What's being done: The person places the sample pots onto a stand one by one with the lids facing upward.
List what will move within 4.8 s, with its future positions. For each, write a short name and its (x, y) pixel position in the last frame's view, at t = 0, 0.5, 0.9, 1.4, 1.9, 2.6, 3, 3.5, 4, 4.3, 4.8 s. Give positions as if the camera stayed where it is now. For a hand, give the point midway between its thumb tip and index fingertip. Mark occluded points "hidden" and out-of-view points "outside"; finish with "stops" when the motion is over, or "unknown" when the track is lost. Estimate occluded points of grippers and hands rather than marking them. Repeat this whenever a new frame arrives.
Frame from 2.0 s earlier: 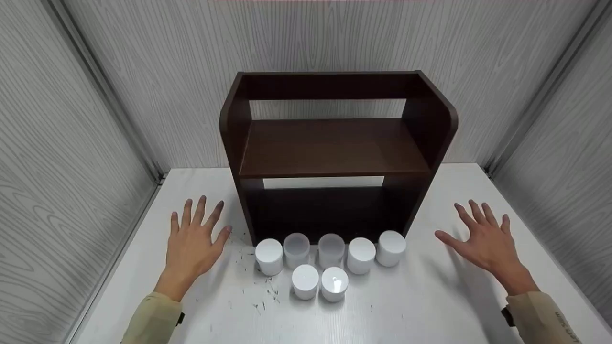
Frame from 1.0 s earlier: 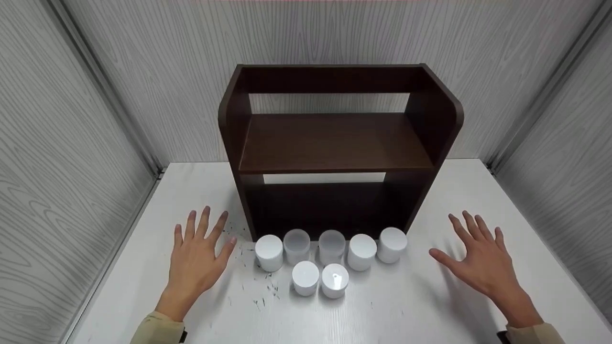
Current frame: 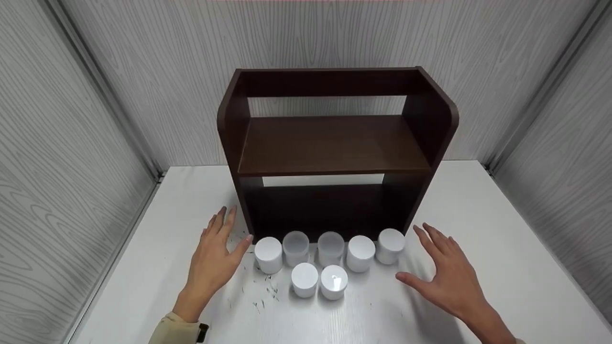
left hand: (239, 216) (234, 211) (236, 209) (239, 202) (242, 196) stops
right hand: (402, 245) (387, 253) (375, 260) (355, 269) (343, 276) (339, 275) (337, 275) (335, 273) stops

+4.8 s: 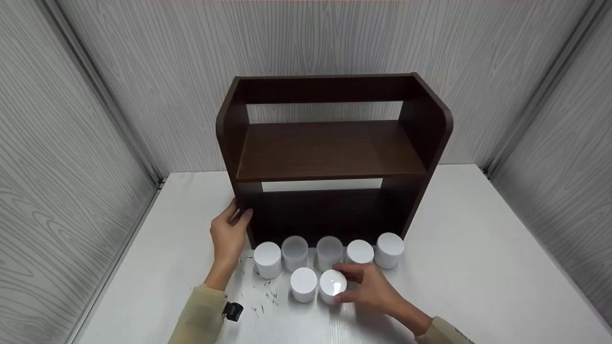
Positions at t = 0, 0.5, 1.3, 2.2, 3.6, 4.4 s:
white lidded sample pot: (333, 287) (335, 285) (334, 286) (336, 281) (329, 232) (318, 181)
right hand: (329, 277) (331, 276) (331, 278) (331, 274) (326, 222) (315, 169)

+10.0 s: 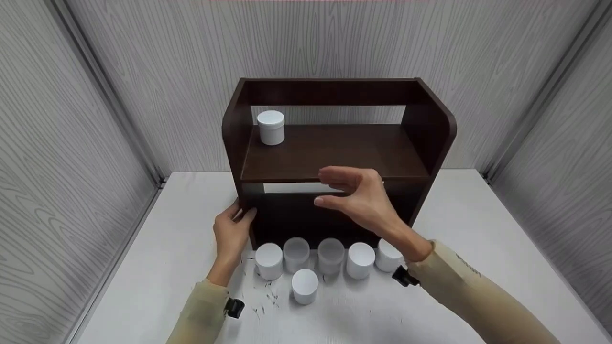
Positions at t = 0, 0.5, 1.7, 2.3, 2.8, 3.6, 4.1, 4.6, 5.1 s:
right hand: (314, 181) (337, 223) (384, 245) (396, 243) (395, 241) (388, 242) (388, 243) (390, 245) (391, 248)

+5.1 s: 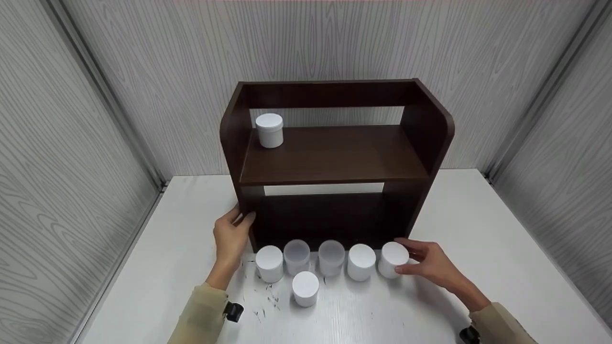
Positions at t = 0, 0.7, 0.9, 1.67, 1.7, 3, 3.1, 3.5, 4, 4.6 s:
white lidded sample pot: (393, 260) (394, 262) (394, 262) (394, 262) (394, 262) (400, 260) (401, 260) (399, 256) (392, 252) (385, 245)
right hand: (391, 249) (393, 250) (393, 250) (392, 251) (392, 251) (397, 247) (398, 247) (397, 243) (390, 239) (383, 232)

